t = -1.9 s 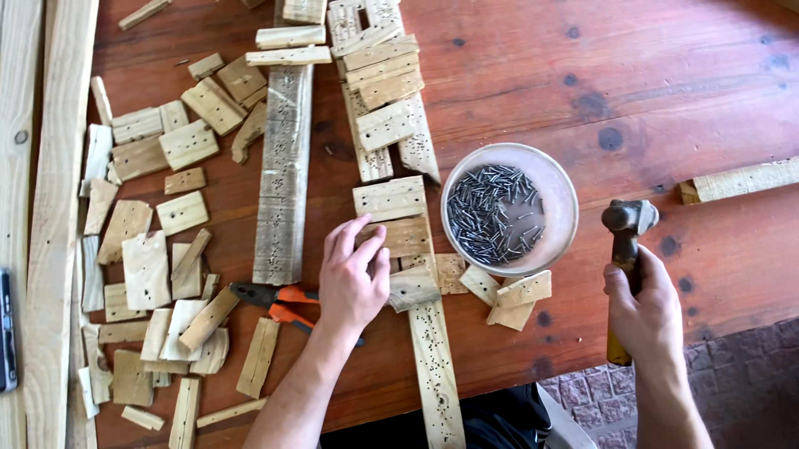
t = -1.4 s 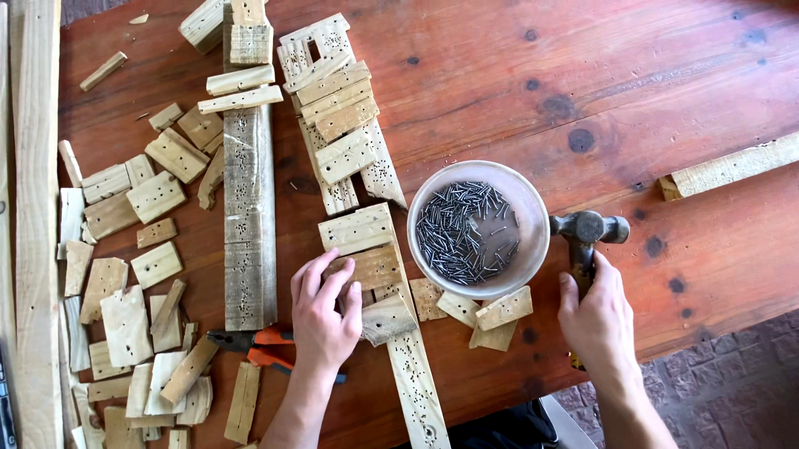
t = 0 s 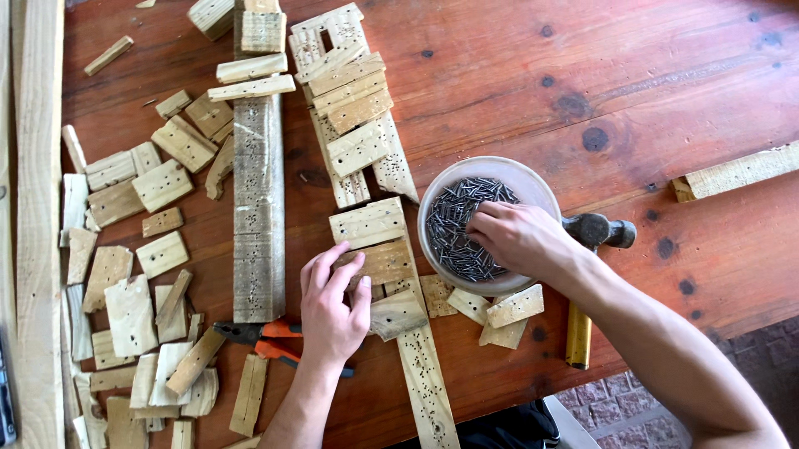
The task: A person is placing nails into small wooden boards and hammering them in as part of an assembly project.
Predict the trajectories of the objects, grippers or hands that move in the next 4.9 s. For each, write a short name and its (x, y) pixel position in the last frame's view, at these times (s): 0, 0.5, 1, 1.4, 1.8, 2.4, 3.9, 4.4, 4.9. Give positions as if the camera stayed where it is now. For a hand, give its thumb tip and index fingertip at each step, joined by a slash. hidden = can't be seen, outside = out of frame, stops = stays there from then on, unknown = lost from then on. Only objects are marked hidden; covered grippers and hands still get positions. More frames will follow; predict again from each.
ball-peen hammer with yellow handle: (582, 288) (582, 288) (582, 288) (582, 288) (582, 288) (581, 284) (380, 324) (380, 318) (394, 328)
small steel nail: hidden (425, 265) (346, 268) hidden hidden hidden hidden (331, 277) (331, 277)
left hand: (365, 278)/(363, 259) (340, 282)/(335, 252) (343, 278)/(332, 247) (347, 277)/(344, 264) (357, 266)/(352, 268) (353, 267)/(345, 278) (355, 274)/(357, 262) (330, 270)/(316, 241) (448, 407)/(441, 412)
right hand: (473, 237)/(476, 234) (390, 267)/(378, 263) (357, 265)/(346, 266) (351, 268)/(341, 270) (394, 293)/(381, 285) (562, 268)/(587, 263) (364, 283)/(365, 313) (382, 304)/(361, 291) (379, 320)/(369, 283)

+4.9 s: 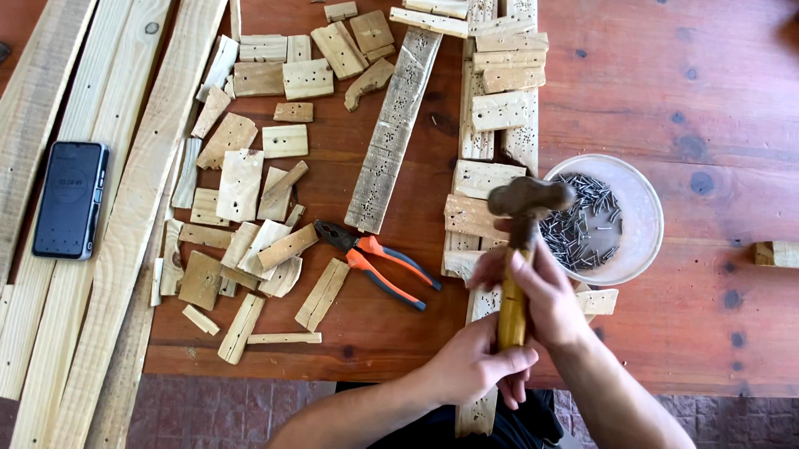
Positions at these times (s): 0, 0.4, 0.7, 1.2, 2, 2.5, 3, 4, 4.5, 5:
ball-peen hammer with yellow handle: (517, 269) (518, 274) (512, 262) (505, 263) (523, 259) (557, 268) (691, 290) (645, 285) stops
small gray weathered wooden board: (472, 266) (472, 266) (472, 266) (472, 266) (472, 266) (472, 266) (472, 266) (482, 257) stops
left hand: (536, 356)/(523, 360) (484, 301)/(463, 281) (486, 300)/(469, 246) (474, 285)/(467, 248) (466, 286)/(455, 262) (466, 285)/(455, 258) (473, 286)/(463, 254) (484, 269)/(478, 249) stops
right hand: (513, 256)/(495, 227) (508, 286)/(492, 259) (498, 263)/(494, 294) (504, 268)/(483, 252) (517, 275)/(518, 286) (554, 289)/(545, 294) (686, 307)/(668, 307) (657, 278)/(679, 267) (557, 235)/(543, 225) (556, 225)/(557, 218)

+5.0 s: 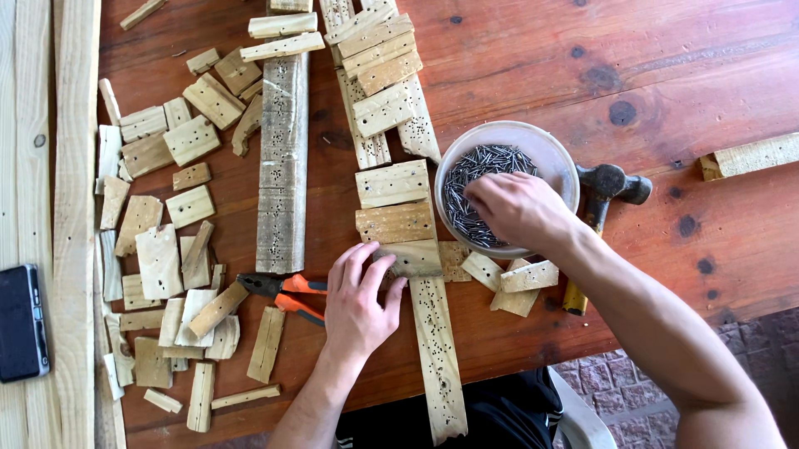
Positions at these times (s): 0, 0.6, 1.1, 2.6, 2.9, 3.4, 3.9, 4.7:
ball-peen hammer with yellow handle: (588, 236) (588, 236) (588, 236) (627, 246) (518, 293) (483, 309) (482, 317) (512, 327)
left hand: (404, 277)/(395, 257) (402, 278)/(389, 257) (400, 278)/(389, 257) (426, 257)/(422, 262) (425, 256)/(421, 263) (424, 258)/(421, 264) (421, 259)/(420, 269) (404, 265)/(391, 216)
right hand: (476, 205)/(476, 198) (421, 262)/(416, 265) (422, 256)/(417, 260) (625, 247)/(608, 231) (522, 264)/(489, 280) (468, 277)/(460, 304) (465, 283)/(465, 315) (521, 328)/(481, 307)

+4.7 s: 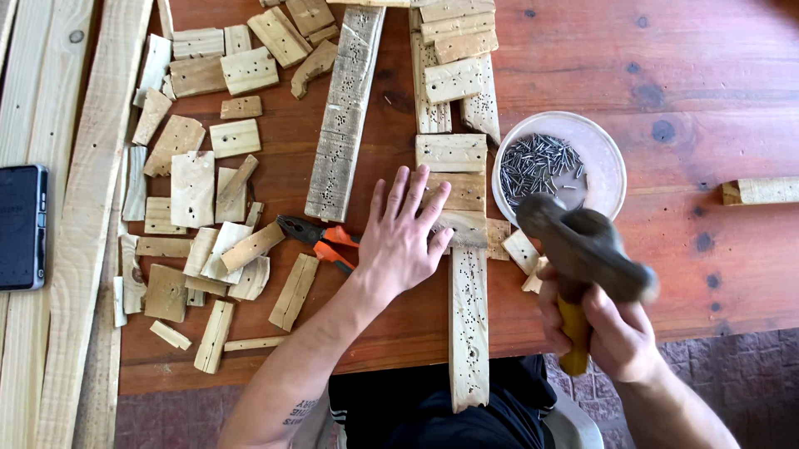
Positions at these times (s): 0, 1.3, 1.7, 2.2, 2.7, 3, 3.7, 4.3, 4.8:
ball-peen hammer with yellow handle: (578, 293) (620, 275) (631, 263) (623, 262) stops
left hand: (452, 232)/(448, 182) (447, 231)/(446, 183) (452, 235)/(444, 180) (457, 239)/(443, 180) (458, 240)/(442, 180) (457, 238)/(440, 179) (440, 210)/(441, 201) (429, 211)/(425, 211) (437, 212)/(432, 208)
right hand: (593, 292)/(542, 274) (624, 256)/(618, 256) (631, 239)/(638, 248) (559, 206)/(559, 201) (510, 209)/(516, 203) (525, 199)/(521, 191) (447, 214)/(451, 203) (503, 224)/(510, 203) (653, 243)/(676, 239)

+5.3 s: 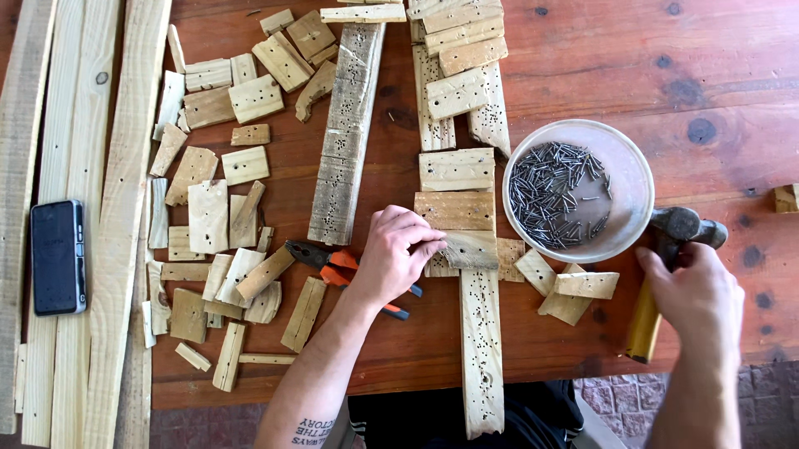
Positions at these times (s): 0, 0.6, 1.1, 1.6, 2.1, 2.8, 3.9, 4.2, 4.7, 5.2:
ball-peen hammer with yellow handle: (654, 281) (547, 292) (510, 291) (503, 292) (512, 294) (509, 292) (499, 297) (506, 293) (510, 308) (518, 318)
left hand: (447, 244)/(445, 237) (445, 244)/(444, 243) (447, 241)/(448, 238) (446, 242)/(446, 243) (448, 243)/(448, 246) (449, 243)/(444, 250) (441, 246)/(436, 250) (441, 245)/(437, 254) (545, 412)/(531, 339) (457, 321)/(447, 275)
right hand: (643, 252)/(671, 264) (522, 275)/(517, 293) (488, 277)/(507, 315) (480, 281)/(478, 265) (492, 284)/(507, 306) (487, 279)/(497, 292) (479, 276)/(486, 303) (479, 274)/(492, 302) (514, 287)/(496, 271) (521, 309)/(492, 296)

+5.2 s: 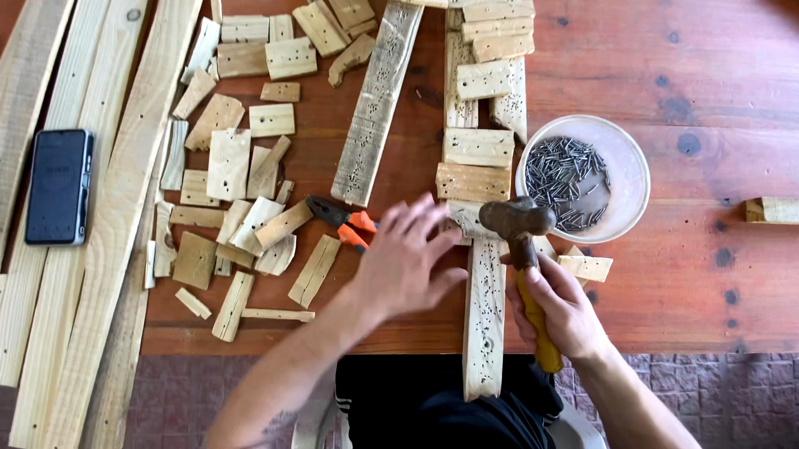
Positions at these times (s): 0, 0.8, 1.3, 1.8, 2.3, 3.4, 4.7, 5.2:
ball-peen hammer with yellow handle: (528, 277) (507, 264) (542, 260) (567, 259) (542, 263) (688, 258) (675, 247) (675, 247)
small pale wooden block: hidden hidden (537, 247) (537, 247) (537, 247) (537, 247) (541, 246) (516, 241)
left hand: (471, 275)/(462, 236) (448, 273)/(456, 235) (437, 277)/(456, 233) (433, 273)/(455, 232) (433, 271)/(455, 232) (465, 207)/(459, 208) (507, 274)/(504, 218) (489, 235)/(486, 206)
right hand: (531, 269)/(502, 259) (510, 251)/(486, 259) (543, 266)/(520, 260) (571, 279)/(542, 269) (544, 280)/(520, 272) (675, 256)/(670, 271) (533, 265)/(548, 252) (519, 259)/(524, 247)

